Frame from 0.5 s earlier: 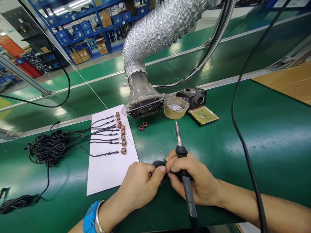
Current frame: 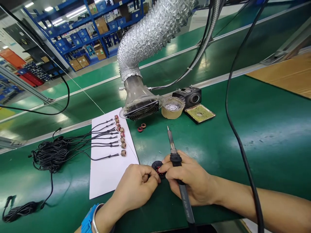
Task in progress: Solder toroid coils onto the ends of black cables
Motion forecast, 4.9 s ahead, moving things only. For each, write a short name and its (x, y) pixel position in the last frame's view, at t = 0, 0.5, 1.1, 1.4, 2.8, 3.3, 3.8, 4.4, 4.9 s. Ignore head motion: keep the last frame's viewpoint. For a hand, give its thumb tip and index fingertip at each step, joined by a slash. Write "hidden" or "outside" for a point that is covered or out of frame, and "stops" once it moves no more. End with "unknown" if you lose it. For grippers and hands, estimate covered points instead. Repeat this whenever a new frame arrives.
soldering iron: (180, 178) (180, 170) (177, 169) (181, 161) hidden hidden (183, 166) (167, 175) (164, 167)
bundled black cable with angled plug: (22, 210) (22, 210) (22, 210) (22, 210) (22, 210) (3, 230) outside (63, 225) (63, 226)
thin silver solder wire: (95, 104) (96, 102) (94, 104) (101, 106) (85, 100) hidden hidden (80, 82) (78, 91)
left hand: (154, 177)/(159, 187) (150, 173)/(151, 175) (155, 164)/(153, 174) (155, 164)/(152, 173) (94, 170)/(99, 173) (49, 177)/(47, 184) outside (131, 183)/(133, 188) (134, 181)/(136, 186)
right hand: (174, 178)/(168, 181) (168, 167)/(165, 166) (170, 165)/(161, 166) (174, 161)/(168, 158) unknown

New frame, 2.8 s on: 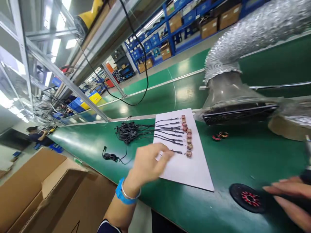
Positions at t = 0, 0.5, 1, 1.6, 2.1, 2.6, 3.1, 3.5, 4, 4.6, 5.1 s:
soldering iron: hidden hidden outside (294, 200) (278, 190) outside outside (299, 195) (286, 200) (296, 200) (270, 194)
bundled black cable with angled plug: (111, 157) (106, 157) (105, 156) (142, 173) (145, 173) (147, 173) (150, 170) (150, 168) (150, 168) (147, 167) (147, 169)
thin silver solder wire: (174, 91) hidden hidden (178, 75) (173, 83) (173, 86) (172, 89) (172, 90) (176, 89) (178, 88) (176, 90)
left hand: (169, 149)/(168, 154) (125, 142)/(123, 146) (89, 146)/(90, 148) (203, 180)/(204, 186) (207, 181)/(207, 187) (250, 177)/(239, 196) (242, 175)/(236, 188) (241, 178)/(241, 187) (239, 175)/(240, 178) (241, 183)/(231, 190) (235, 187)/(242, 195)

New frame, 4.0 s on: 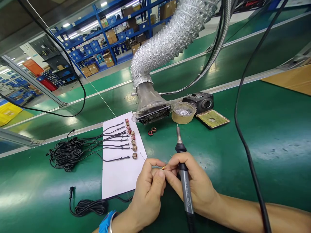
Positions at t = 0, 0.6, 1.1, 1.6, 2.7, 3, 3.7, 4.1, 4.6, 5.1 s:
soldering iron: (184, 175) (187, 173) (177, 177) (187, 178) (249, 188) (246, 186) (247, 196) (245, 203) (247, 198) (186, 187)
bundled black cable with angled plug: (90, 207) (87, 206) (86, 210) (87, 206) (98, 204) (101, 202) (103, 200) (104, 200) stops
thin silver solder wire: (104, 102) (108, 101) (107, 103) (103, 104) (106, 111) (108, 114) (110, 115) stops
left hand: (162, 169)/(164, 169) (165, 174)/(163, 181) (164, 178)/(169, 181) (162, 170)/(161, 180) (166, 172)/(166, 180) (166, 172)/(167, 181) (167, 172)/(167, 182) (167, 172)/(167, 182) (168, 172)/(167, 182) (167, 172)/(168, 185)
right hand: (166, 171)/(169, 168) (171, 171)/(170, 168) (169, 173)/(159, 174) (170, 172)/(166, 173) (213, 178)/(204, 175) (212, 178)/(204, 176) (213, 187)/(201, 180) (217, 196)/(202, 185) (222, 193)/(208, 179) (174, 177)/(165, 178)

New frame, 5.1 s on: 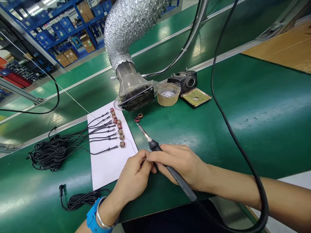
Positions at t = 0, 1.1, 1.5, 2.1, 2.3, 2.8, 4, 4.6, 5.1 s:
soldering iron: (169, 167) (170, 173) (224, 178) (226, 175) (226, 177) (229, 183) (175, 166) (176, 165) (182, 166)
thin silver solder wire: (82, 106) (82, 109) (81, 108) (82, 111) (83, 111) (85, 112) (82, 110) (80, 117) (82, 107)
left hand: (152, 156)/(154, 168) (155, 159)/(157, 169) (154, 159)/(154, 167) (154, 161)/(155, 167) (154, 161)/(155, 168) (155, 161)/(156, 169) (156, 159)/(158, 169) (154, 162)/(155, 167) (157, 158)/(157, 167)
right hand: (158, 160)/(150, 162) (163, 164)/(151, 166) (199, 169)/(191, 152) (198, 173)/(188, 163) (200, 175)/(189, 167) (204, 180)/(190, 172) (162, 162)/(151, 162) (166, 161)/(154, 160) (166, 164)/(157, 155)

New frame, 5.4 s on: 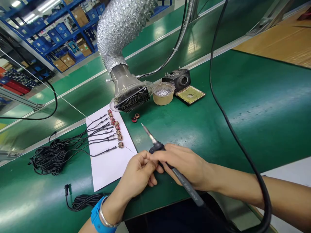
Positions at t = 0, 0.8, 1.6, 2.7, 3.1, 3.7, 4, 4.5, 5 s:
soldering iron: (174, 168) (219, 158) (218, 163) (220, 169) (221, 169) (222, 169) (223, 164) (193, 113) (172, 155)
thin silver solder wire: (79, 111) (81, 115) (83, 116) (83, 114) (85, 115) (85, 114) (80, 113) (79, 108) (81, 104)
left hand: (161, 158)/(157, 165) (158, 149)/(155, 156) (158, 150)/(155, 157) (159, 151)/(156, 159) (156, 151)/(156, 160) (153, 150)/(156, 160) (156, 153)/(153, 161) (159, 160)/(152, 147) (158, 161)/(155, 150)
right hand: (163, 162)/(152, 161) (193, 156)/(183, 147) (192, 162)/(183, 154) (197, 166)/(185, 157) (196, 165)/(186, 157) (197, 165)/(186, 156) (197, 159)/(188, 151) (182, 114)/(173, 109) (163, 155)/(155, 154)

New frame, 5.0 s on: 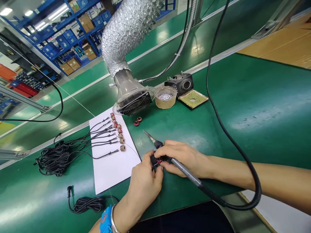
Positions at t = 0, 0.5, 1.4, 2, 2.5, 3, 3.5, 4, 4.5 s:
soldering iron: (174, 161) (170, 148) (166, 151) (169, 151) stops
bundled black cable with angled plug: (89, 205) (81, 211) (81, 208) stops
thin silver solder wire: (85, 108) (75, 105) (92, 95) (91, 95) (89, 96) (89, 94) (88, 97) stops
left hand: (160, 165)/(157, 154) (147, 162)/(148, 159) (143, 163)/(146, 160) (145, 164)/(147, 161) (145, 163)/(147, 161) (145, 164)/(147, 161) (146, 164)/(149, 162) (145, 163)/(148, 161) (147, 164)/(150, 162)
right hand: (164, 160)/(156, 159) (163, 166)/(152, 146) (153, 160)/(144, 151) (152, 160)/(145, 148) (152, 166)/(144, 150) (155, 164)/(146, 149) stops

